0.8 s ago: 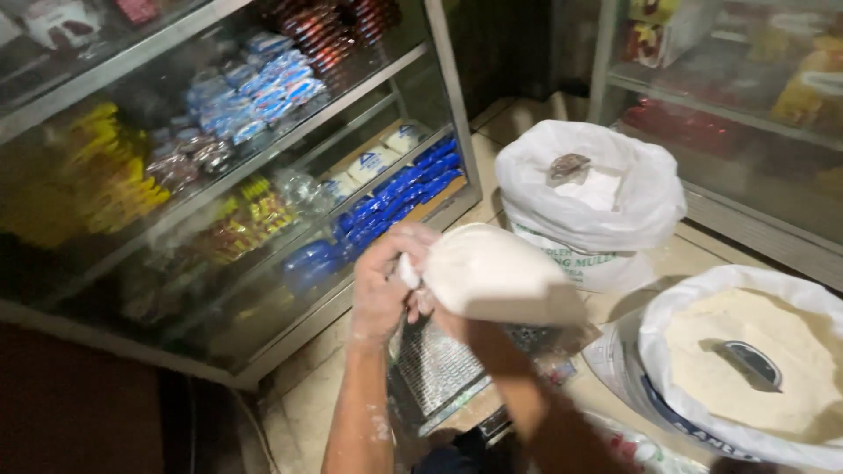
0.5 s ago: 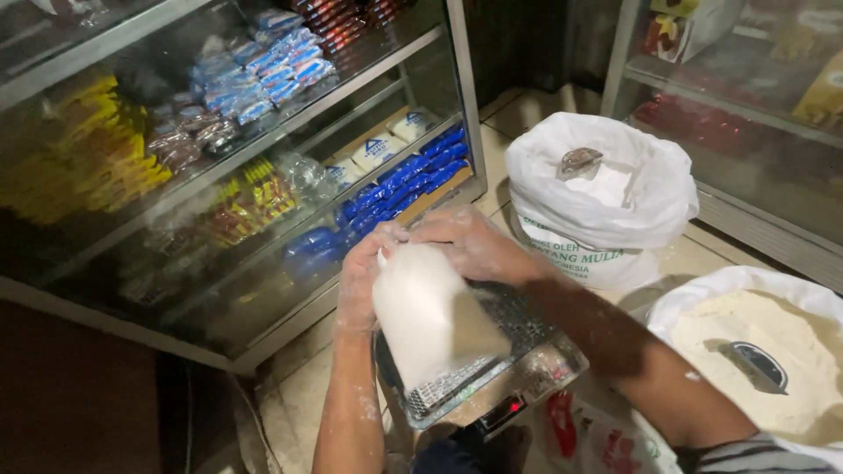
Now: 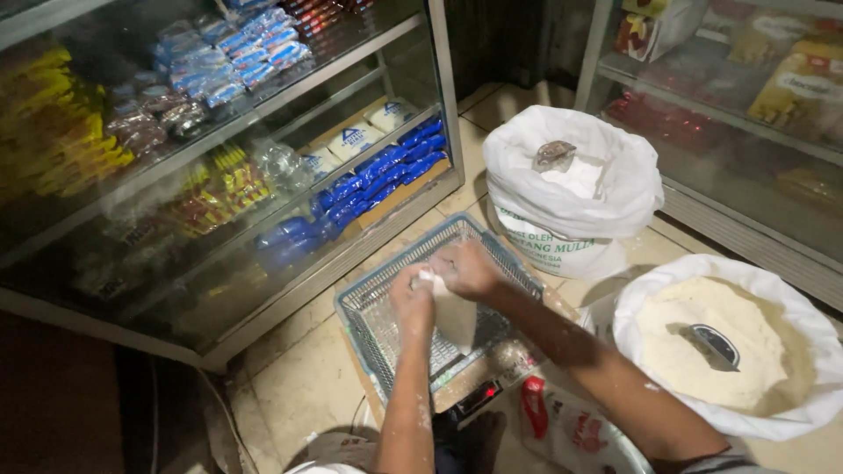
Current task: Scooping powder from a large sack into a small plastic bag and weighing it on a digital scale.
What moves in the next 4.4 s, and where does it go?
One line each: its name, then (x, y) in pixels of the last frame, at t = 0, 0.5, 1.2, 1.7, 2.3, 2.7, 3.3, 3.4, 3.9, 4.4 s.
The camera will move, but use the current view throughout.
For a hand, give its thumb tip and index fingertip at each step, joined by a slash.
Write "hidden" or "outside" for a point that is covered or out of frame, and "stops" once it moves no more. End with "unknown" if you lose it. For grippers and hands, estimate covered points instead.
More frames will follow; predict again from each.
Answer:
left hand: (427, 280)/(431, 271) (438, 293)/(440, 288) (442, 296)/(439, 285) (433, 299)/(437, 289) (434, 297)/(427, 291) (426, 298)/(436, 292) (439, 293)/(438, 301) (439, 290)/(439, 300) (438, 288)/(443, 302) (419, 295)/(427, 303)
right hand: (430, 265)/(440, 273) (439, 296)/(431, 272) (449, 295)/(447, 287) (437, 298)/(446, 294) (440, 301)/(445, 300) (436, 300)/(439, 301) (430, 309)/(432, 295) (427, 307)/(436, 307) (432, 308)/(436, 312) (438, 297)/(438, 290)

